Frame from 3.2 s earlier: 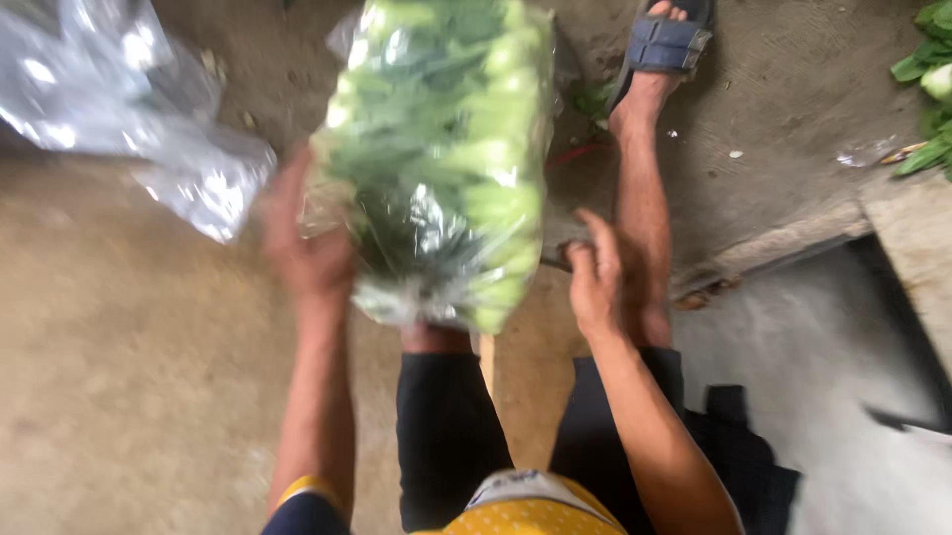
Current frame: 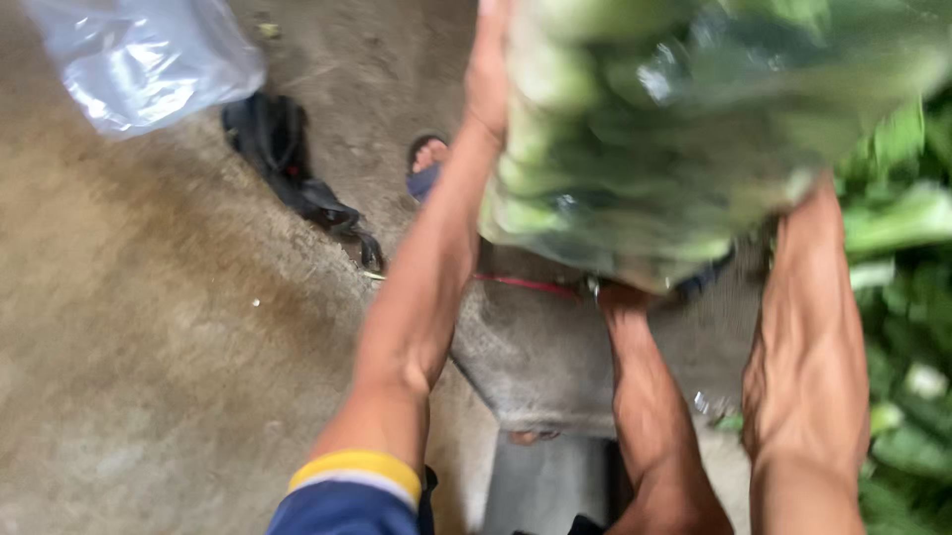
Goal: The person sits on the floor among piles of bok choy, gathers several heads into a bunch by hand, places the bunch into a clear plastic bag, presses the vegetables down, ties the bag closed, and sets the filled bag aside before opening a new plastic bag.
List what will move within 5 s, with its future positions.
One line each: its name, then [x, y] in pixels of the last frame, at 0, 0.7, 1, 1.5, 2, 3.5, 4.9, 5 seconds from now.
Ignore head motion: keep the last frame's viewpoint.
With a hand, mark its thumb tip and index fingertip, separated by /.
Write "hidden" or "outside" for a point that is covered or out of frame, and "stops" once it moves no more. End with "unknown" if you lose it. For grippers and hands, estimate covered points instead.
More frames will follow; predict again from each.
clear plastic bag filled with bok choy: [692, 126] [164, 122] hidden hidden hidden hidden hidden hidden
empty clear plastic bag: [149, 59] [149, 59] [149, 59] [149, 59] [149, 59] [149, 51] [336, 291] [318, 287]
left hand: outside [136, 224]/[224, 162] outside unknown
right hand: [736, 44]/[742, 14] [636, 10]/[643, 9] unknown

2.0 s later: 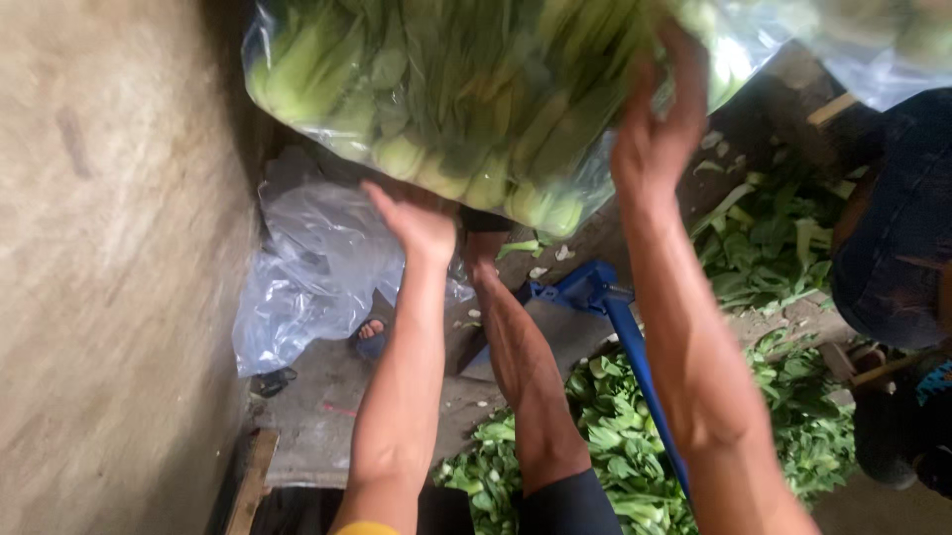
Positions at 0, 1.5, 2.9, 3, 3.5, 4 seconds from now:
empty clear plastic bag: [295, 308] [297, 343] [284, 442] [284, 446] [297, 446] hidden
empty clear plastic bag: [330, 211] [310, 352] [360, 269] [342, 305] outside outside
left hand: [339, 160]/[396, 115] [252, 391]/[234, 379] [213, 506]/[209, 512] [208, 518]/[224, 516] outside outside
right hand: [640, 1]/outside [334, 319]/[341, 322] [424, 245]/[431, 250] [360, 301]/[367, 299] outside outside

